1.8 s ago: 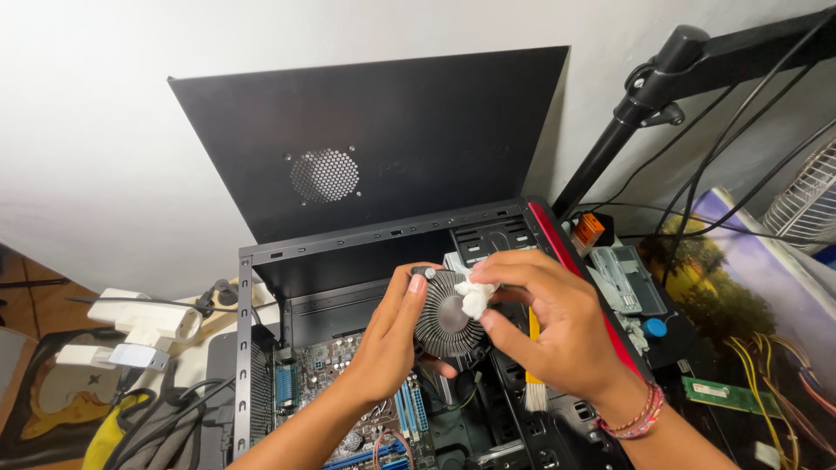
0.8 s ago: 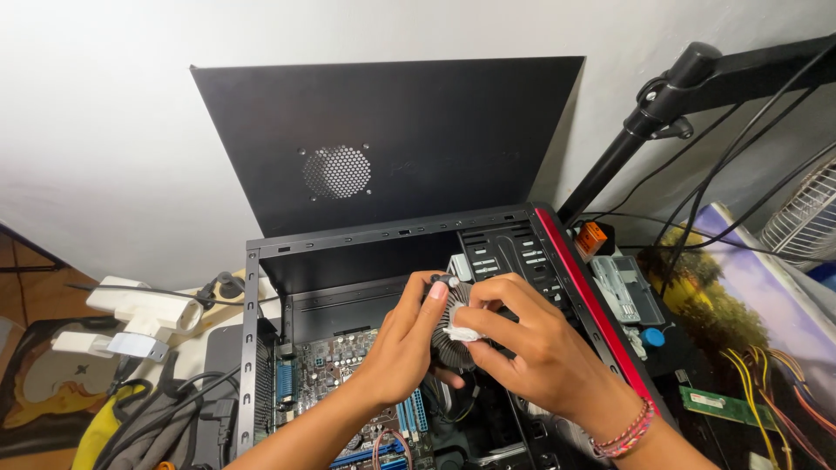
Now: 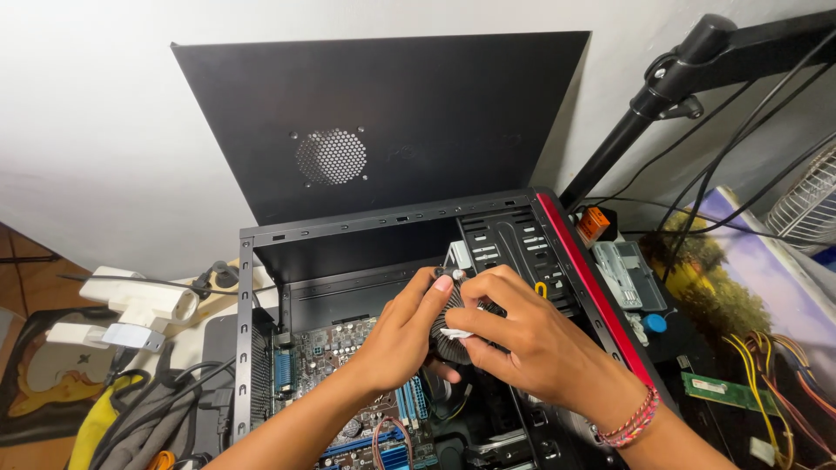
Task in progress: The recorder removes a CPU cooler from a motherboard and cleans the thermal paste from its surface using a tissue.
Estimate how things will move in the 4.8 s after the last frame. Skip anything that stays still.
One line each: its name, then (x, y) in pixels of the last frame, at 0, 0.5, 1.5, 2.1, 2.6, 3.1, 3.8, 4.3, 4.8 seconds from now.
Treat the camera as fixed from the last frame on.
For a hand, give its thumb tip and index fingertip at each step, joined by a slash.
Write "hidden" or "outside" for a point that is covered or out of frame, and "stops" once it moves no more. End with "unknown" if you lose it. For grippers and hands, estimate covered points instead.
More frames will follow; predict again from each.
round finned CPU cooler: (457, 322) (455, 320) (455, 326) (455, 324) (458, 324) (460, 316) (460, 306) (456, 302) (452, 294)
crumpled white tissue: (456, 333) (456, 328) (458, 328) (456, 337) (463, 319) (477, 299) stops
left hand: (444, 276)/(459, 297) (444, 275)/(457, 287) (446, 279)/(464, 277) (444, 278)/(462, 275) (446, 278)/(467, 281) (441, 274)/(460, 267) (435, 266)/(465, 256) (427, 268)/(451, 252) (420, 259)/(448, 241)
right hand: (464, 345)/(454, 326) (466, 340)/(456, 321) (466, 342)/(458, 320) (466, 348)/(453, 329) (471, 332)/(460, 309) (481, 311)/(478, 289) (486, 317)/(474, 292) (479, 319)/(469, 297) (490, 310)/(479, 289)

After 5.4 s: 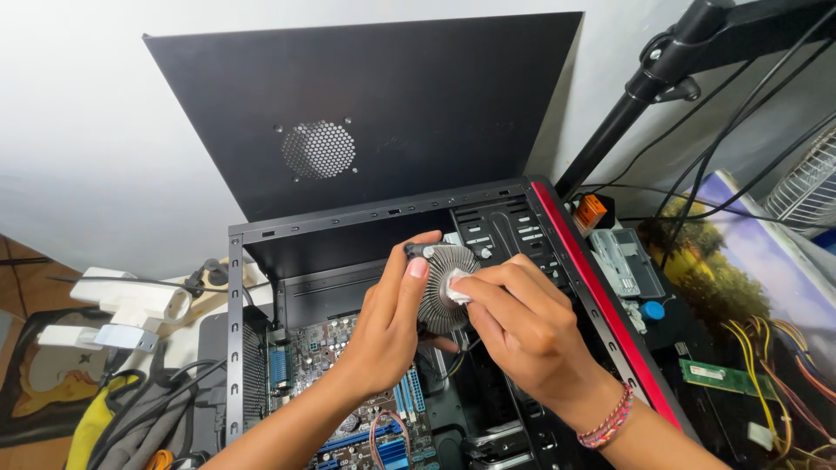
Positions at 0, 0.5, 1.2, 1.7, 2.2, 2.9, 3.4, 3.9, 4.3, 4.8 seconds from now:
crumpled white tissue: (458, 286) (460, 277) (457, 290) (451, 299) (484, 290) (470, 290) (496, 278) (470, 283) (471, 286) (476, 301)
left hand: (417, 260)/(444, 238) (418, 260)/(444, 234) (412, 258)/(442, 234) (411, 258)/(441, 236) (411, 258)/(444, 232) (412, 257)/(440, 233) (400, 251)/(430, 226) (412, 256)/(436, 225) (414, 257)/(433, 222) (401, 250)/(426, 217)
right hand: (473, 297)/(460, 278) (468, 290)/(460, 269) (469, 305)/(465, 282) (464, 307)/(455, 285) (492, 298)/(495, 271) (478, 302)/(479, 273) (499, 287)/(507, 261) (480, 293)/(479, 266) (478, 297)/(483, 271) (476, 308)/(484, 284)

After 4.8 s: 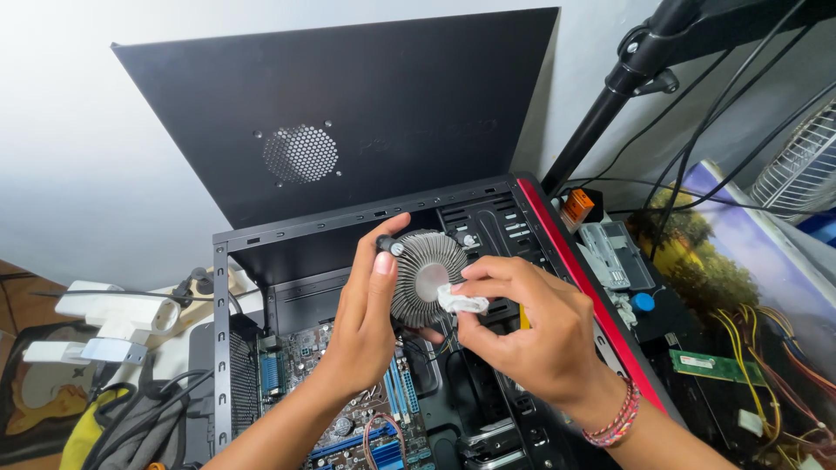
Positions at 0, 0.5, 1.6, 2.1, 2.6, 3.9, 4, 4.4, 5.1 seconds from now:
round finned CPU cooler: (430, 279) (435, 285) (442, 299) (444, 296) (449, 297) (440, 299) (440, 296) (439, 295) (435, 292)
crumpled white tissue: (461, 302) (483, 269) (462, 275) (465, 271) (494, 247) (459, 277) (460, 269) (468, 278) (449, 285)
left hand: (384, 253)/(410, 218) (386, 255)/(418, 221) (405, 262)/(436, 235) (412, 266)/(438, 235) (412, 267)/(433, 233) (402, 265)/(436, 244) (403, 262)/(437, 239) (399, 262)/(433, 238) (396, 258)/(430, 232)
right hand: (461, 308)/(469, 284) (486, 278)/(494, 240) (466, 287)/(480, 247) (464, 281)/(488, 235) (485, 259)/(526, 216) (459, 287)/(485, 238) (461, 281)/(485, 235) (465, 291)/(497, 242) (453, 295)/(478, 253)

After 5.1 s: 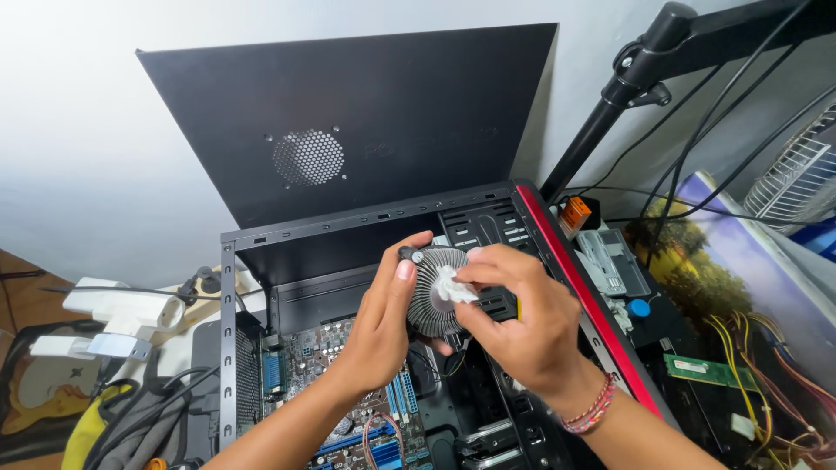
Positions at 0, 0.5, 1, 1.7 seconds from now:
round finned CPU cooler: (439, 292) (440, 293) (441, 292) (423, 279)
crumpled white tissue: (453, 286) (472, 287) (511, 268) (582, 175)
left hand: (402, 259)/(434, 234) (400, 262)/(431, 237) (400, 256)/(436, 236) (392, 242)/(425, 247)
right hand: (456, 296)/(482, 255) (471, 294)/(504, 247) (501, 275)/(530, 236) (584, 184)/(595, 172)

